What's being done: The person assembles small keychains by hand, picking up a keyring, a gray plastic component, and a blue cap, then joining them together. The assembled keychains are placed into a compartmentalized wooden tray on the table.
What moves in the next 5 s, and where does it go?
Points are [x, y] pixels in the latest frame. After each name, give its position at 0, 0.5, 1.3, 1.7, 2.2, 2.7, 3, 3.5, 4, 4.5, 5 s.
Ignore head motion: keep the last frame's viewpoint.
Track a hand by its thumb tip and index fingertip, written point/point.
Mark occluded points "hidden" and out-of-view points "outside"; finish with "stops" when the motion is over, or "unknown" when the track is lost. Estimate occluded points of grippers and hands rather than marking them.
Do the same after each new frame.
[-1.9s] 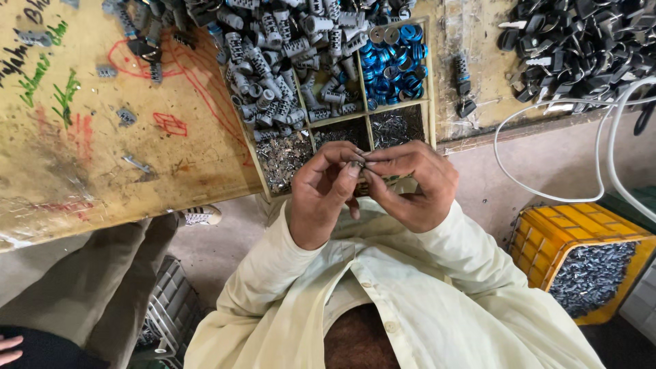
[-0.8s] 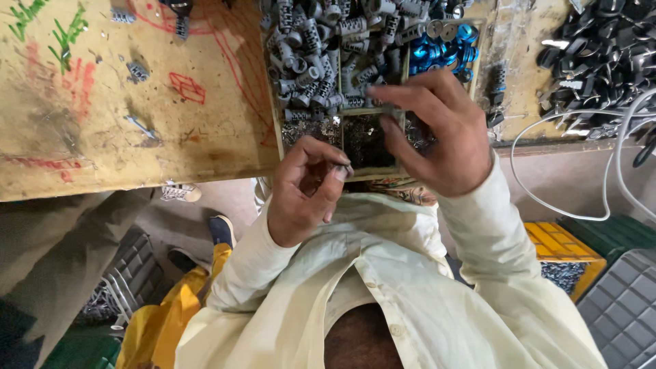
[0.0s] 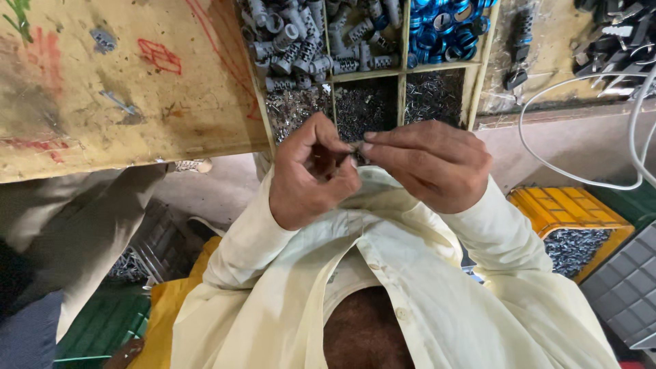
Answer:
black keys on ring with gray lock cylinder: [520, 53] [520, 53] [520, 53] [520, 53] [520, 53] [520, 53] [532, 56] [527, 83] [371, 112] [443, 150] hidden
gray plastic lock cylinder: [360, 153] [376, 183] [402, 138] [389, 141] [387, 163] [391, 192] [387, 153] [398, 155] [372, 162] [440, 206] hidden
blue cap: hidden hidden [431, 117] [405, 133] [394, 160] [397, 189] [392, 148] [403, 150] hidden hidden hidden
left hand: [357, 167]/[337, 155] [365, 196]/[373, 160] [399, 163]/[403, 114] [381, 164]/[386, 135] [374, 170]/[383, 143] [387, 196]/[394, 170] [383, 159]/[390, 136] [398, 163]/[407, 143] [361, 158]/[377, 146] [368, 247]/[380, 210] [313, 149]/[304, 140]
right hand: [377, 154]/[373, 145] [384, 189]/[383, 190] [435, 120]/[445, 106] [416, 154]/[414, 141] [422, 173]/[415, 161] [405, 211]/[400, 196] [559, 75]/[596, 39] [565, 124]/[640, 57] [399, 183]/[426, 169] [466, 191]/[473, 164] [381, 142]/[391, 125]

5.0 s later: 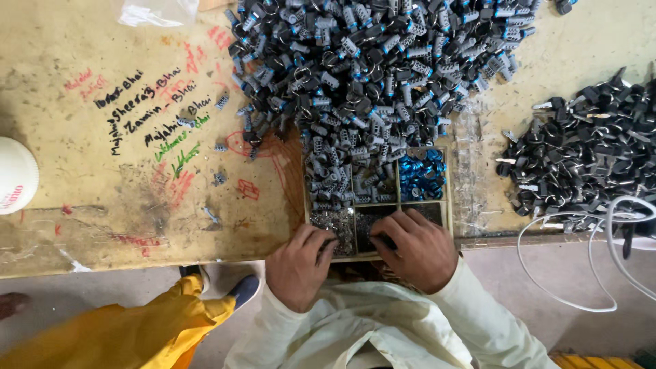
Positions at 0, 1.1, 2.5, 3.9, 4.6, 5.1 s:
small metal shutter piece: hidden hidden [372, 248] hidden [388, 235] [383, 234]
left hand: [334, 245]/[329, 240] [333, 256]/[332, 249] [348, 266]/[350, 253] [349, 268]/[350, 254] [371, 246]/[380, 235] [363, 247]/[375, 239]
right hand: [375, 242]/[380, 232] [360, 248]/[360, 239] [391, 248]/[390, 241] [401, 232]/[398, 221] [397, 238]/[400, 230] [394, 239]/[398, 232]

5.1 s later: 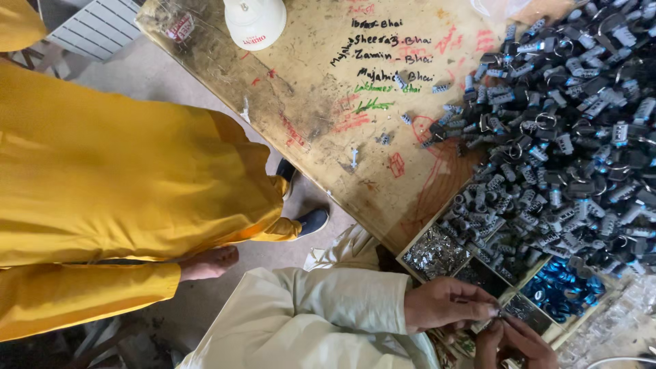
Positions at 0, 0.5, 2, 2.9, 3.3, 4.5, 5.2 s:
gray plastic lock cylinder: hidden hidden hidden hidden hidden [488, 323] [501, 351]
small metal shutter piece: [498, 314] [494, 312] [505, 308] [484, 308] [483, 305] [485, 315] hidden
left hand: [489, 311]/[497, 313] [482, 310]/[491, 311] [490, 306]/[497, 308] [471, 298]/[482, 307] [476, 304]/[479, 302] [477, 317]/[478, 306] [481, 356]/[496, 345]
right hand: [492, 324]/[498, 321] [481, 328]/[485, 309] [505, 322]/[515, 322] [481, 316]/[490, 312] [577, 285]/[589, 280] [492, 332]/[510, 325] [493, 345]/[523, 354]

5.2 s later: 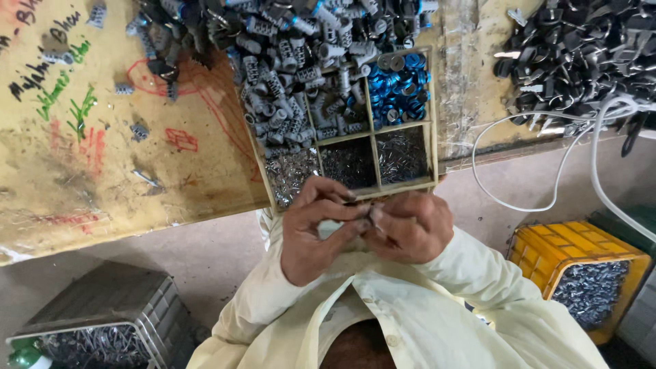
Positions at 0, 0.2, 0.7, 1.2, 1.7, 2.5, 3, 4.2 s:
gray plastic lock cylinder: [369, 213] [342, 200] [359, 173] [345, 175] [360, 205] [350, 180] hidden [363, 190]
blue cap: hidden hidden [378, 156] [357, 173] [366, 203] [356, 178] hidden [373, 186]
black keys on ring: hidden hidden hidden hidden hidden [478, 99] [386, 189] [401, 185]
left hand: [365, 230]/[363, 212] [339, 212]/[341, 191] [360, 194]/[366, 164] [353, 194]/[354, 166] [367, 211]/[370, 194] [356, 185]/[361, 167] [355, 190]/[356, 177] [321, 198]/[323, 179]
right hand: [363, 213]/[373, 207] [369, 216]/[365, 204] [394, 169]/[391, 150] [379, 179]/[379, 162] [377, 204]/[378, 200] [512, 105]/[537, 92] [434, 190]/[439, 174] [434, 207]/[438, 183]

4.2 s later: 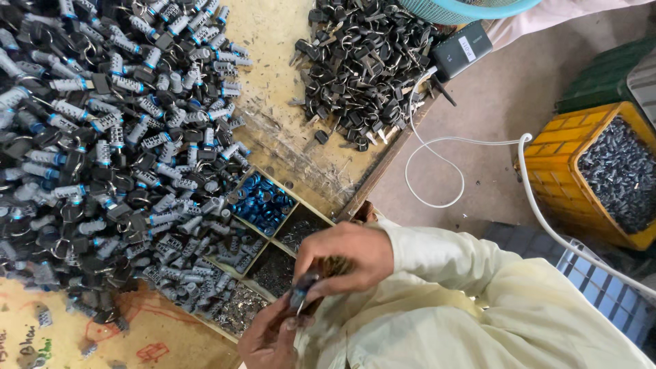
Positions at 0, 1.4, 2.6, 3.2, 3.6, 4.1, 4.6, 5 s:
gray plastic lock cylinder: [297, 298] [325, 159] stops
blue cap: [300, 290] [331, 164] stops
black keys on ring: [310, 279] [341, 172] stops
small metal shutter piece: hidden hidden [268, 294] [272, 298] [270, 301] [275, 294] [276, 300] [277, 304]
left hand: [289, 318]/[282, 302] [250, 319]/[243, 306] [271, 302]/[271, 291] [277, 306]/[274, 295] [278, 305]/[272, 296] [276, 305]/[265, 300] [283, 314]/[276, 305] [283, 309]/[277, 304]
right hand: [318, 292]/[305, 276] [280, 289]/[267, 282] [271, 297]/[276, 293] [274, 301]/[281, 290] [276, 306]/[270, 294] [284, 293]/[278, 282] [303, 253]/[301, 244] [309, 255]/[303, 245]

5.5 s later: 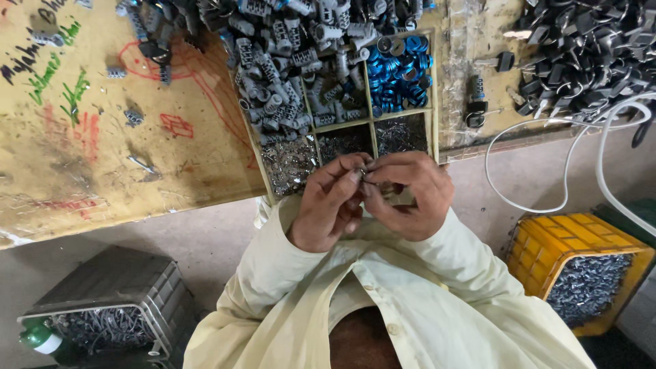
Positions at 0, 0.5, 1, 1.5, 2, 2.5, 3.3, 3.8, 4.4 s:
gray plastic lock cylinder: hidden hidden hidden [341, 190] [343, 194] [354, 191] [341, 183] [335, 184] [343, 207]
blue cap: hidden hidden hidden hidden hidden hidden [396, 130] [344, 176] hidden
small metal shutter piece: [362, 172] [357, 173] [302, 192] [323, 192] hidden hidden hidden hidden hidden
left hand: [353, 176]/[365, 170] [346, 176]/[359, 168] [297, 197]/[301, 185] [315, 197]/[313, 188] [337, 206]/[322, 194] [346, 204]/[341, 187] [340, 203]/[343, 170] [332, 203]/[333, 177] [330, 233]/[327, 199]
right hand: [372, 183]/[382, 171] [361, 183]/[372, 175] [321, 164]/[307, 152] [353, 188]/[364, 170] [353, 190]/[349, 181] [353, 190]/[360, 170] [396, 140]/[404, 129] [363, 183]/[358, 169] [375, 200]/[357, 197]

